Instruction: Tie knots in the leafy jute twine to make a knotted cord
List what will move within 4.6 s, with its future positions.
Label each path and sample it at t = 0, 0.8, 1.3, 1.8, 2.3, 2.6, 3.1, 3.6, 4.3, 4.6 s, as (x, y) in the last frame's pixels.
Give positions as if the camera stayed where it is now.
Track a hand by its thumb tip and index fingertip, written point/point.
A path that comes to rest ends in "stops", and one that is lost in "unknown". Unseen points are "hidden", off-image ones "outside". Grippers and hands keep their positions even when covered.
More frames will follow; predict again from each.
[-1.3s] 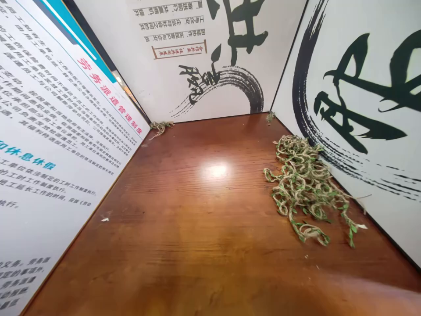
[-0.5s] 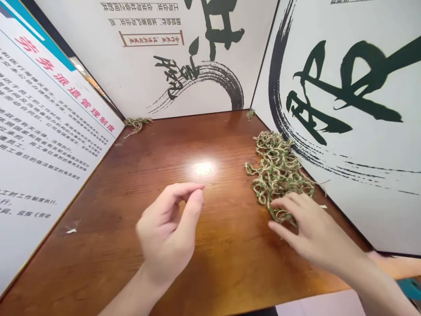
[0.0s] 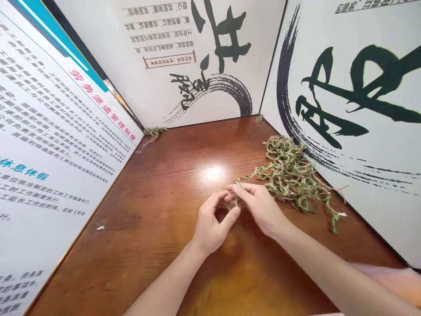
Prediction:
left hand: (235, 205)/(234, 197) (206, 181)/(190, 162) (211, 164)/(216, 158) (203, 158)/(205, 167) (194, 150)/(194, 165) (191, 150)/(197, 156) (202, 155)/(200, 158) (198, 154)/(198, 155) (205, 157)/(210, 162) (201, 152)/(204, 156)
right hand: (229, 187)/(226, 198) (207, 153)/(208, 163) (218, 148)/(216, 150) (231, 156)/(233, 163) (201, 156)/(203, 153) (198, 155)/(200, 156) (200, 156)/(199, 158) (201, 151)/(202, 156) (203, 149)/(203, 152) (201, 152)/(200, 155)

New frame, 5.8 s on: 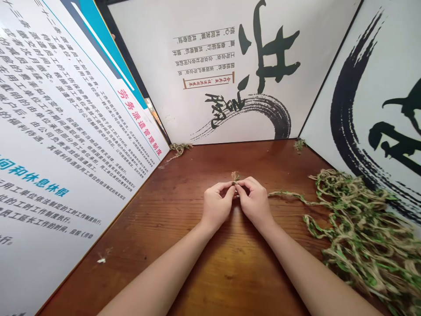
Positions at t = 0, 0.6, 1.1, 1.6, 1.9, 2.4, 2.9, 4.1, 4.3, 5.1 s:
left hand: (237, 187)/(238, 184) (233, 186)/(235, 189) (232, 186)/(232, 188) (233, 183)/(232, 184) (230, 183)/(230, 184) (234, 184)/(234, 185) (237, 186)/(236, 187) (234, 186)/(235, 187) (233, 184)/(231, 186) (227, 188)/(235, 188)

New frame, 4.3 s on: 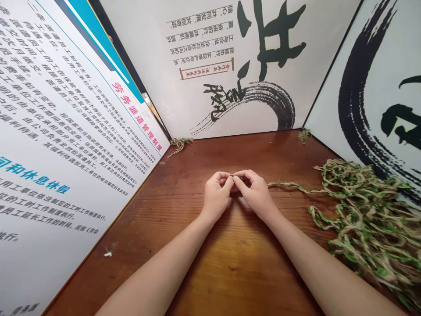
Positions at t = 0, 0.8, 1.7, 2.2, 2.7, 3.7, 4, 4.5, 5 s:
left hand: (235, 177)/(232, 179) (228, 181)/(236, 181) (224, 174)/(227, 176) (219, 176)/(222, 176) (232, 183)/(238, 169) (236, 178)/(238, 184) (238, 181)/(230, 178) (237, 180)/(239, 176) (236, 177)/(237, 179)
right hand: (234, 178)/(233, 178) (236, 178)/(235, 181) (240, 176)/(237, 177) (243, 178)/(238, 179) (238, 179)/(235, 174) (237, 182)/(232, 183) (238, 180)/(232, 181) (238, 176)/(234, 179) (239, 176)/(238, 179)

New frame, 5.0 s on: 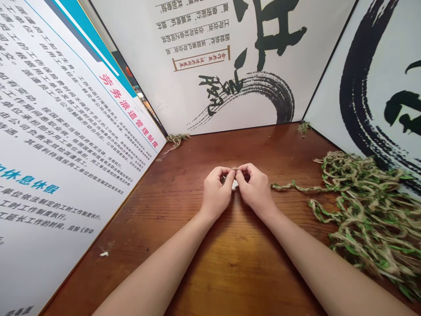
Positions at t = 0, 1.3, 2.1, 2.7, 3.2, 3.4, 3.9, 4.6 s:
left hand: (233, 172)/(234, 175) (233, 169)/(217, 165) (232, 173)/(233, 172) (231, 174)/(224, 168) (234, 174)/(227, 167) (231, 176)/(226, 169) (228, 175)/(225, 172) (229, 171)/(229, 173)

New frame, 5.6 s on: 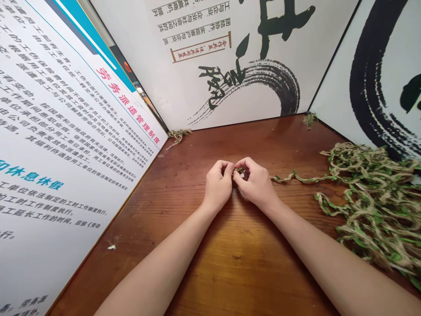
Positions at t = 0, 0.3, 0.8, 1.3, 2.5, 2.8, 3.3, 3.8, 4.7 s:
left hand: (232, 164)/(234, 169) (226, 161)/(228, 169) (230, 161)/(231, 169) (220, 156)/(222, 169) (212, 162)/(215, 158) (236, 170)/(241, 165) (224, 171)/(223, 183) (231, 167)/(235, 171) (238, 170)/(234, 166)

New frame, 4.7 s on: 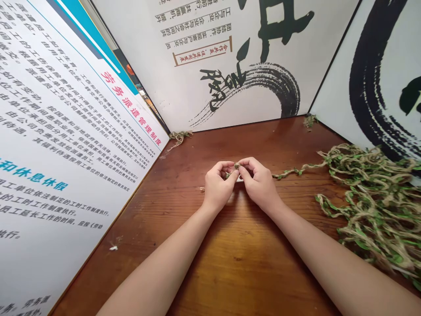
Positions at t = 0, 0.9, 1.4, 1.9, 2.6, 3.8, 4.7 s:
right hand: (239, 167)/(236, 169) (243, 169)/(237, 168) (233, 178)/(227, 177) (235, 172)/(239, 170) (237, 169)/(235, 167) (242, 172)/(240, 166) (242, 175)/(242, 163)

